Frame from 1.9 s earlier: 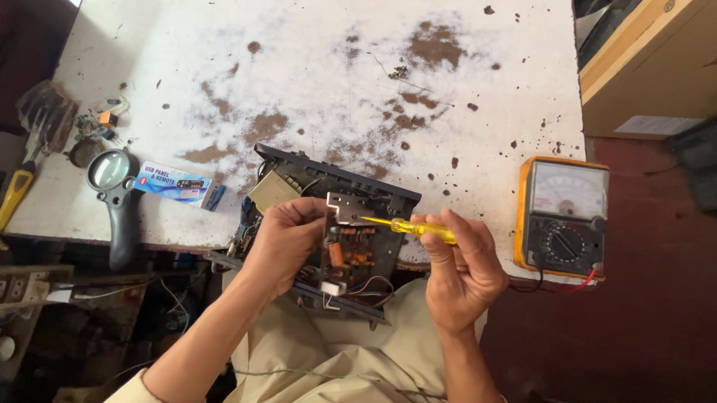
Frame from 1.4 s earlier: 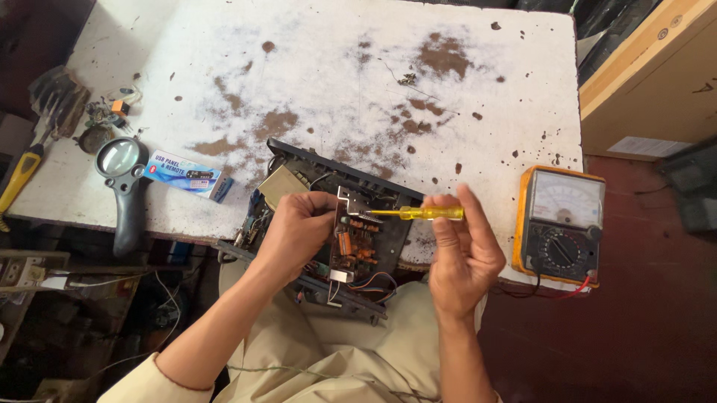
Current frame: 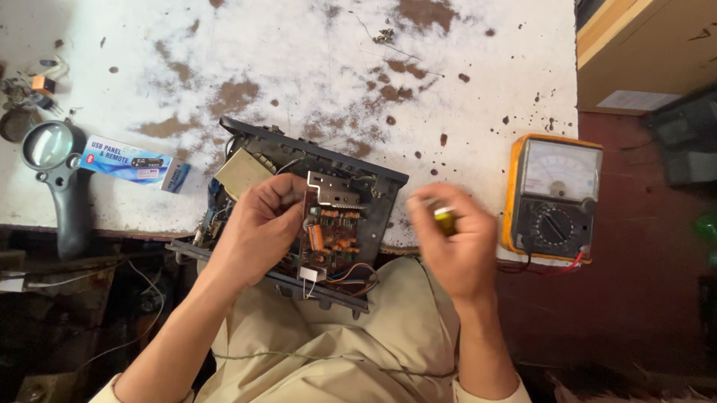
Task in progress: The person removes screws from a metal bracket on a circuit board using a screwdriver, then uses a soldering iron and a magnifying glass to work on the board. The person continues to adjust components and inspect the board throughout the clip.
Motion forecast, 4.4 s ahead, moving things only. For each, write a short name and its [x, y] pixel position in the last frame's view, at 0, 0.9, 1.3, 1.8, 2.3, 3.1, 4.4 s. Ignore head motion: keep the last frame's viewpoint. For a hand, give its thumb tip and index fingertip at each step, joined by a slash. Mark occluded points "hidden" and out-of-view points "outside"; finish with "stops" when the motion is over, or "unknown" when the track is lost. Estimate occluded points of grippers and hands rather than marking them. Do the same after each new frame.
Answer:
yellow screwdriver: [444, 218] [433, 272] [422, 282] [423, 287] [457, 244] [513, 193] [407, 214]
circuit board: [330, 236] [338, 215] [342, 203] [342, 203] [342, 203] [337, 232] [334, 236]
metal bracket: [333, 190] [313, 194] [313, 194] [313, 194] [313, 194] [328, 185] [320, 194]
left hand: [311, 201]/[324, 201] [355, 219]/[361, 217] [359, 241]/[360, 235] [369, 263]/[370, 251] [347, 248]/[352, 239] [325, 207]/[336, 204] [316, 230]/[336, 191]
right hand: [414, 203]/[415, 194] [396, 241]/[395, 227] [388, 241]/[391, 228] [397, 247]/[394, 252] [431, 201]/[422, 232] [514, 196]/[546, 180] [422, 218]/[441, 214]

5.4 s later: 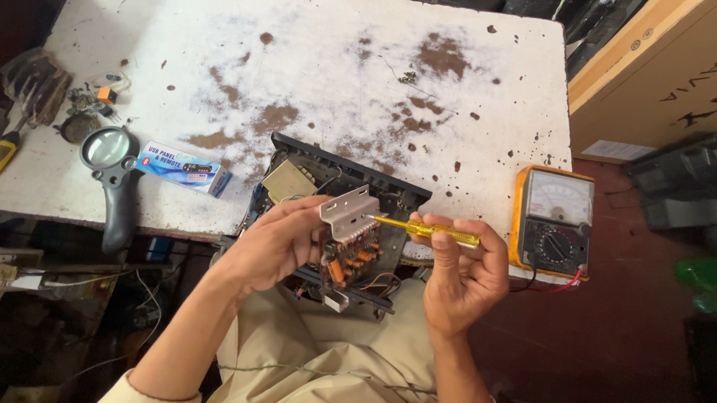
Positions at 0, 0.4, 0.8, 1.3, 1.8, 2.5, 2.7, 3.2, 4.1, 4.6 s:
yellow screwdriver: [428, 231] [427, 231] [420, 234] [424, 229] [425, 222] [424, 228] [430, 220] [431, 219] [420, 217] [440, 209]
metal bracket: [350, 213] [343, 217] [342, 218] [346, 210] [351, 208] [355, 207] [355, 207] [357, 207] [362, 210] [368, 197]
left hand: [319, 218]/[344, 208] [343, 223]/[349, 219] [345, 223]/[344, 222] [346, 217]/[360, 209] [353, 209]/[366, 205] [357, 209]/[368, 204] [355, 212]/[369, 203] [358, 205]/[368, 203] [364, 213]/[365, 214] [348, 199]/[352, 203]
right hand: [443, 233]/[459, 220] [441, 233]/[458, 218] [438, 242]/[451, 231] [438, 252]/[471, 215] [445, 240]/[475, 202] [444, 236]/[473, 211] [447, 237]/[480, 200] [448, 234]/[486, 196] [378, 214]/[380, 218] [404, 201]/[401, 206]

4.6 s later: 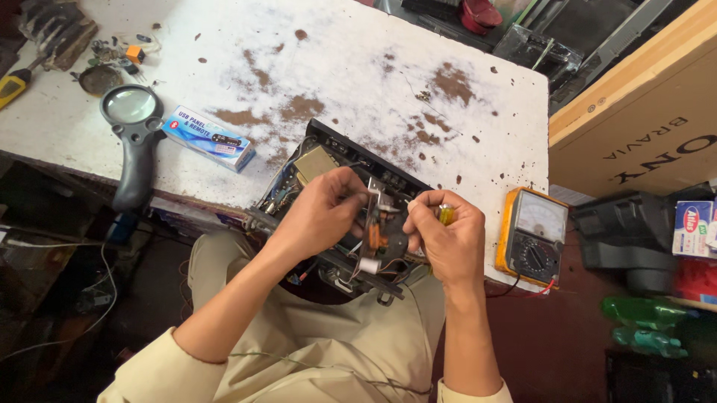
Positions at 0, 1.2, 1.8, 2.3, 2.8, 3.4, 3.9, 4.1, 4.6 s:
yellow screwdriver: [445, 214] [428, 265] [465, 191] [487, 190] [459, 238] [450, 235] [440, 231] stops
circuit board: [376, 233] [396, 215] [396, 215] [391, 224] [404, 233] [402, 234] [394, 233] stops
left hand: [359, 196]/[362, 200] [382, 243]/[387, 233] [346, 207]/[348, 190] [377, 205]/[368, 217] [351, 225]/[357, 194] [345, 234]/[363, 191] [346, 235]/[371, 194] [348, 235]/[375, 192] [349, 237]/[375, 186]
right hand: [414, 203]/[409, 208] [401, 239]/[406, 237] [452, 175]/[451, 198] [477, 188]/[485, 172] [461, 244]/[485, 238] [450, 240]/[477, 237] [440, 237]/[459, 229] [443, 237]/[460, 228] [448, 240]/[480, 217]

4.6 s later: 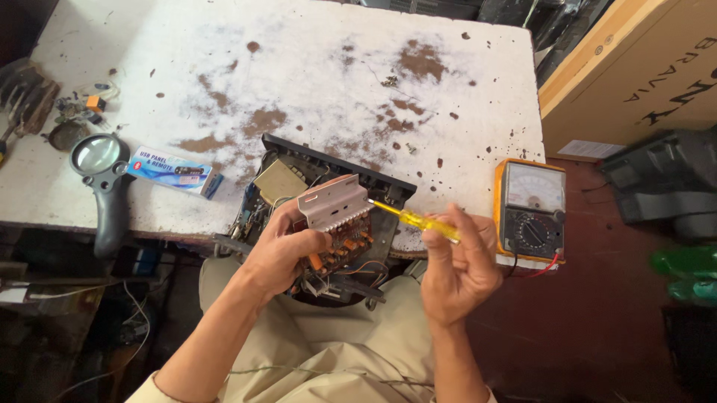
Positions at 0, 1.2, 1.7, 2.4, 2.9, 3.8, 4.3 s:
yellow screwdriver: [419, 221] [416, 209] [415, 208] [421, 202] [427, 200] [410, 191] [403, 200]
metal bracket: [334, 200] [332, 202] [331, 202] [332, 203] [335, 202] [347, 202] [355, 197]
left hand: [325, 245]/[348, 186] [327, 243]/[346, 171] [324, 243]/[348, 173] [325, 242]/[350, 171] [328, 240]/[351, 174] [349, 234]/[361, 177] [346, 221]/[362, 183]
right hand: [427, 232]/[455, 203] [430, 217]/[454, 190] [418, 220]/[450, 188] [430, 210]/[457, 180] [447, 208]/[473, 172] [379, 197]/[380, 201] [378, 195]/[376, 198]

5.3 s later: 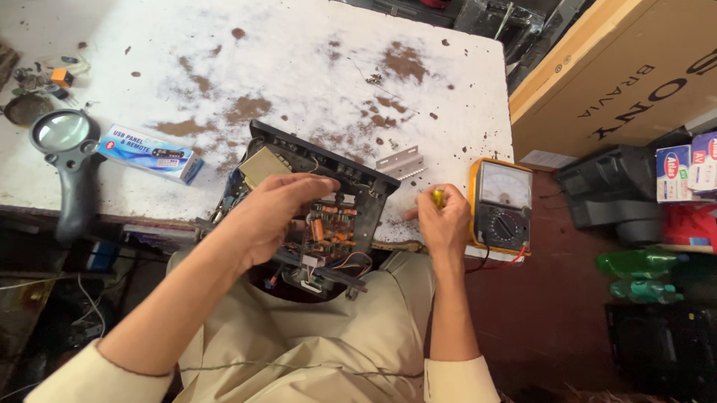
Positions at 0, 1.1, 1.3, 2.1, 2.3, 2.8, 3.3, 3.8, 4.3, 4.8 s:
yellow screwdriver: [438, 198] [424, 217] [418, 217] [430, 221] [447, 209] [432, 171] [419, 139] [420, 181] [423, 186] [436, 180]
circuit board: [330, 227] [335, 228] [335, 228] [335, 228] [335, 228] [335, 228] [335, 228] [338, 226] [326, 219] [315, 214]
metal bracket: [401, 163] [401, 163] [401, 163] [401, 163] [401, 163] [401, 163] [398, 165] [394, 166] [408, 171] [418, 168]
left hand: [325, 190]/[336, 190] [336, 193]/[333, 188] [379, 195]/[378, 193] [397, 183]/[396, 189] [406, 186]/[405, 187] [398, 187]/[404, 183] [314, 198]/[316, 180] [336, 208]/[319, 202] [297, 196]/[303, 190] [285, 183]/[294, 179]
right hand: [423, 194]/[422, 194] [400, 201]/[400, 196] [390, 202]/[394, 197] [412, 195]/[421, 190] [426, 195]/[431, 194] [429, 170]/[425, 187] [407, 132]/[417, 141] [413, 186]/[404, 165] [421, 184]/[418, 178] [433, 182]/[439, 164]

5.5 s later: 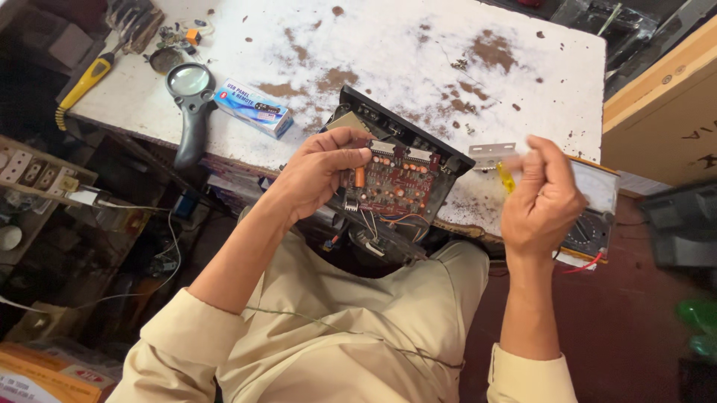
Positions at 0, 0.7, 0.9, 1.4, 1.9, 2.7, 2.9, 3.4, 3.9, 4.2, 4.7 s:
circuit board: [394, 182] [391, 184] [395, 185] [394, 187] [395, 182] [424, 176] [429, 185] [430, 189] stops
left hand: [365, 152]/[374, 142] [372, 155]/[382, 154] [370, 157]/[382, 156] [364, 156]/[376, 153] [359, 145]/[372, 144] [422, 161]/[423, 140] [436, 169]/[442, 143] [438, 172]/[449, 151] [441, 176]/[452, 156] [442, 177]/[454, 158] [436, 174]/[449, 153]
right hand: [531, 160]/[523, 150] [399, 213]/[398, 199] [384, 227]/[393, 213] [373, 227]/[389, 216] [418, 187]/[445, 161] [415, 221]/[434, 188] [436, 219]/[450, 192] [442, 222]/[448, 196] [449, 225]/[447, 207] [445, 227]/[445, 208] [447, 229]/[455, 206]

